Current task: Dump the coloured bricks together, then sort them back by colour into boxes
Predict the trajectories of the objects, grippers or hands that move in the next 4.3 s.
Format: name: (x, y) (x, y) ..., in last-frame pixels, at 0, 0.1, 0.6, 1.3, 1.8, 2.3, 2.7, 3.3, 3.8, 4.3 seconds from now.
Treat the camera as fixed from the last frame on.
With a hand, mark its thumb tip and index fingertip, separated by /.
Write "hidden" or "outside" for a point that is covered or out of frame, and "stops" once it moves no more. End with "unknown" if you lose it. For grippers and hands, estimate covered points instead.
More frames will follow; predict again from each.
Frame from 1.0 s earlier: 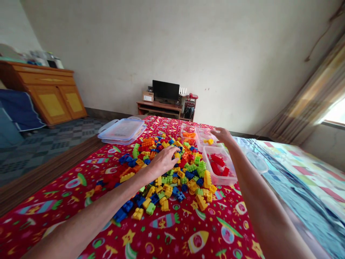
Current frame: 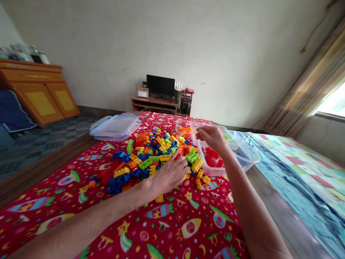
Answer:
handful of yellow bricks: hidden hidden hidden hidden hidden hidden hidden (165, 147) (166, 140) (164, 137)
left hand: (184, 176)/(188, 173) (178, 166)/(181, 164) (207, 202)/(211, 195) (178, 164)/(184, 163) (145, 229)/(166, 213) (163, 172)/(174, 167) (165, 140)/(167, 137) (157, 155)/(161, 145) (167, 143)/(172, 138) (171, 141)/(173, 136)
right hand: (198, 131)/(195, 134) (198, 132)/(194, 135) (196, 133)/(192, 136) (193, 136)/(187, 139) (190, 140)/(187, 147) (182, 147)/(179, 152) (180, 152)/(175, 155) (178, 154)/(172, 152) (174, 152)/(169, 148) (175, 147)/(173, 139)

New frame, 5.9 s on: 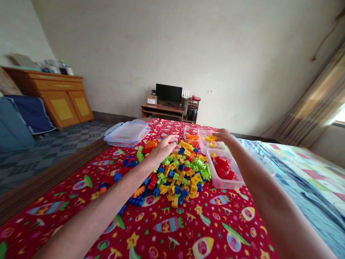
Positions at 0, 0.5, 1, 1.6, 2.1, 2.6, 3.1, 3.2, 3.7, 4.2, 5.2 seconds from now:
small yellow brick: (213, 155) (213, 155) (213, 156) (217, 141) hidden hidden hidden hidden hidden hidden hidden
yellow brick: hidden hidden hidden hidden hidden (187, 176) (178, 156) (177, 151) (174, 160) (168, 154) (171, 151)
left hand: (177, 143)/(180, 138) (183, 146)/(186, 144) (184, 148)/(187, 146) (184, 149)/(188, 148) (190, 163)/(195, 161) (190, 178)/(193, 181) (180, 156)/(178, 156) (177, 153)/(175, 154) (171, 167)/(176, 164) (171, 158)/(173, 157) (182, 153)/(180, 148)
right hand: (211, 134)/(213, 133) (218, 152)/(217, 151) (214, 159)/(212, 158) (221, 141)/(220, 140) (223, 131)/(217, 129) (203, 142)/(197, 142) (193, 156)/(187, 157) (191, 157)/(186, 158) (187, 162)/(183, 161) (180, 169)/(176, 171) (186, 162)/(184, 164)

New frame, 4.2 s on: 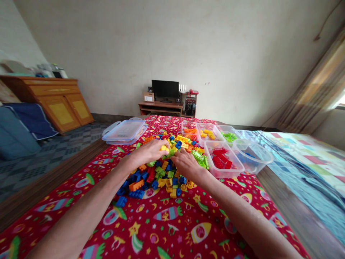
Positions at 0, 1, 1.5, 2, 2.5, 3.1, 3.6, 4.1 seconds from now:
left hand: (167, 152)/(170, 151) (177, 146)/(176, 142) (173, 149)/(174, 147) (173, 150)/(175, 147) (168, 151)/(174, 149) (176, 146)/(175, 142) (167, 133)/(176, 136) (170, 133)/(176, 133)
right hand: (177, 162)/(174, 164) (182, 155)/(181, 157) (211, 131)/(211, 130) (194, 139)/(192, 144) (182, 154)/(176, 152) (175, 151)/(170, 144) (172, 152)/(167, 145) (176, 152)/(173, 144)

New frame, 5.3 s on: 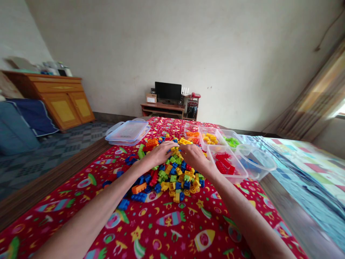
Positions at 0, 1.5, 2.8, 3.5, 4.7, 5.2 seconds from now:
handful of yellow bricks: (175, 150) (177, 145) (213, 138) (213, 138) hidden hidden
handful of green bricks: hidden hidden hidden hidden (179, 158) (223, 135)
left hand: (173, 150)/(180, 148) (175, 144)/(172, 139) (168, 142)/(171, 143) (163, 142)/(167, 143) (175, 161)/(175, 152) (172, 158)/(174, 159)
right hand: (185, 151)/(181, 151) (182, 152)/(177, 143) (214, 131)/(215, 125) (198, 153)/(193, 150) (179, 163)/(172, 154) (221, 136)/(217, 132)

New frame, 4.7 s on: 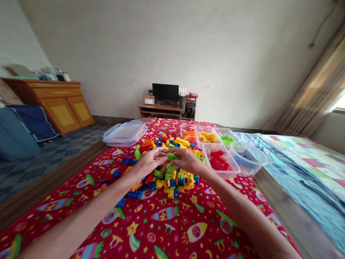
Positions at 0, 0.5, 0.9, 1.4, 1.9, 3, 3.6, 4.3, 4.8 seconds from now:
handful of green bricks: (171, 156) (216, 132) (225, 139) (225, 139) (225, 139) (225, 139) (225, 139) hidden hidden
handful of green bricks: hidden hidden hidden hidden (163, 151) (166, 152) (166, 154) (221, 130) (224, 139)
left hand: (168, 159)/(170, 151) (166, 156)/(168, 158) (163, 153)/(165, 155) (139, 145)/(142, 145) (152, 150)/(154, 148) (160, 153)/(162, 150) (165, 154)/(163, 152) (161, 150)/(161, 151) (161, 151)/(162, 153)
right hand: (173, 161)/(166, 152) (214, 134)/(211, 130) unknown

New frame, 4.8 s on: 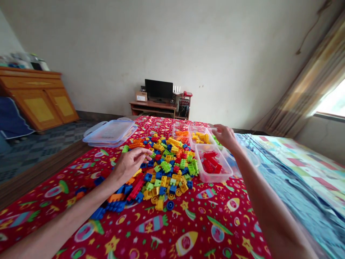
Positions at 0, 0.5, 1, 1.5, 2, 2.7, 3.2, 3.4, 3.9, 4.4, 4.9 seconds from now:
handful of blue bricks: hidden hidden hidden hidden hidden (165, 153) (160, 149) (159, 150) (168, 158) (230, 135) hidden
left hand: (150, 154)/(151, 156) (118, 182)/(125, 160) (137, 200)/(136, 167) (167, 168)/(163, 145) (147, 142)/(153, 142) (163, 158)/(168, 155) (158, 147)/(162, 142) (158, 147)/(163, 145) (170, 159)/(170, 145) (165, 155)/(169, 156) (163, 159)/(169, 158)
right hand: (213, 131)/(212, 127) (166, 169)/(162, 163) (157, 176)/(155, 167) (174, 163)/(166, 153) (175, 157)/(168, 155) (174, 167)/(174, 171) (164, 179)/(162, 179) (168, 168)/(166, 167) (166, 166)/(163, 158) (225, 136)/(225, 134) (225, 139)/(224, 138)

